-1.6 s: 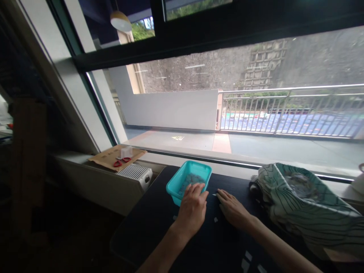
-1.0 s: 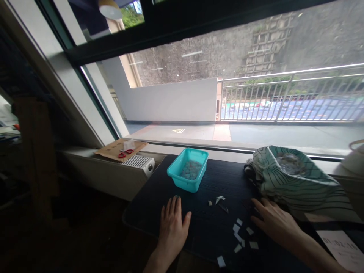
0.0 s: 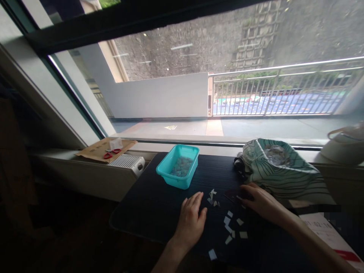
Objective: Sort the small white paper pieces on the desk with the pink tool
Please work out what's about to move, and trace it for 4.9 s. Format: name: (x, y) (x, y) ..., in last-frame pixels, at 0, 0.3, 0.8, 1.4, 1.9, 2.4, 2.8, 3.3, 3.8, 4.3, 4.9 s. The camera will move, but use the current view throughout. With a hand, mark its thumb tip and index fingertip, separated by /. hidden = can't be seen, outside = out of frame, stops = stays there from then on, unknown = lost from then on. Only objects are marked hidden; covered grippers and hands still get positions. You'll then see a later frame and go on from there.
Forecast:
small clear zip bag: (234, 197) (234, 197) (234, 197) (234, 197) (234, 197) (234, 197) (234, 197) (234, 197) (234, 197) (234, 197) (244, 208)
bunch of small white paper scraps: (213, 197) (213, 197) (213, 197) (213, 197) (213, 197) (213, 197) (213, 197) (213, 197) (213, 197) (213, 197) (211, 188)
left hand: (204, 209)/(205, 194) (202, 207)/(206, 198) (203, 209)/(206, 200) (219, 233)/(211, 202) (213, 201)/(213, 201) (214, 197)/(213, 201) (198, 176)/(199, 179) (202, 177)/(204, 176) (222, 197)/(220, 198) (180, 165)/(182, 166) (205, 208)/(208, 194)
right hand: (246, 199)/(240, 188) (245, 197)/(241, 196) (240, 200)/(238, 204) (242, 202)/(239, 194) (242, 201)/(238, 193) (242, 202)/(238, 192) (242, 202)/(238, 191) (242, 202)/(238, 191) (242, 202)/(238, 192) (242, 199)/(241, 195) (225, 188)/(220, 190)

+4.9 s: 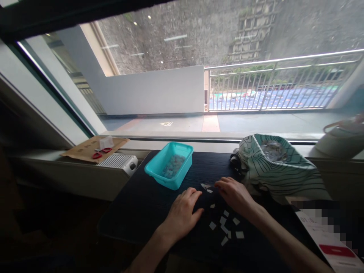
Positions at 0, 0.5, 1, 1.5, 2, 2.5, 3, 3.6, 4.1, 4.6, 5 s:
small clear zip bag: (238, 204) (250, 217) (251, 225) (252, 238) (233, 225) (214, 211) (215, 185) (220, 199) (228, 198) stops
bunch of small white paper scraps: (206, 187) (203, 198) (219, 204) (217, 218) (212, 210) (207, 203) (202, 190) (195, 197) (190, 196) (192, 198) (201, 193)
pile of white paper squares: (225, 226) (224, 226) (221, 224) (223, 225) (216, 220) (209, 214) stops
left hand: (200, 209)/(203, 193) (217, 234)/(202, 192) (211, 217)/(209, 199) (215, 211)/(217, 201) (218, 209)/(213, 195) (197, 191)/(202, 184) (193, 182)/(199, 179) (187, 185)/(193, 183) (185, 189)/(192, 185) (185, 188)/(192, 186) (194, 182)/(201, 183)
right hand: (221, 187)/(216, 189) (254, 216)/(249, 208) (251, 219)/(249, 209) (255, 232)/(251, 214) (223, 219)/(220, 210) (213, 206)/(212, 195) (222, 185)/(219, 175) (224, 198)/(219, 192) (232, 194)/(227, 188) (215, 196)/(215, 205) (240, 168)/(237, 169)

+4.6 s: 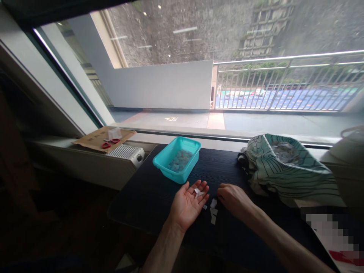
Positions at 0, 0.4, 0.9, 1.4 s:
bunch of small white paper scraps: (198, 193) (208, 189) (212, 187) hidden
small clear zip bag: hidden (249, 168) (275, 151) hidden
left hand: (192, 183)/(199, 182) (200, 178)/(208, 179) (205, 175)/(213, 176) (205, 175)/(214, 177)
right hand: (221, 193)/(221, 202) (249, 167)/(245, 168) (283, 153)/(280, 150) (215, 189)/(210, 191)

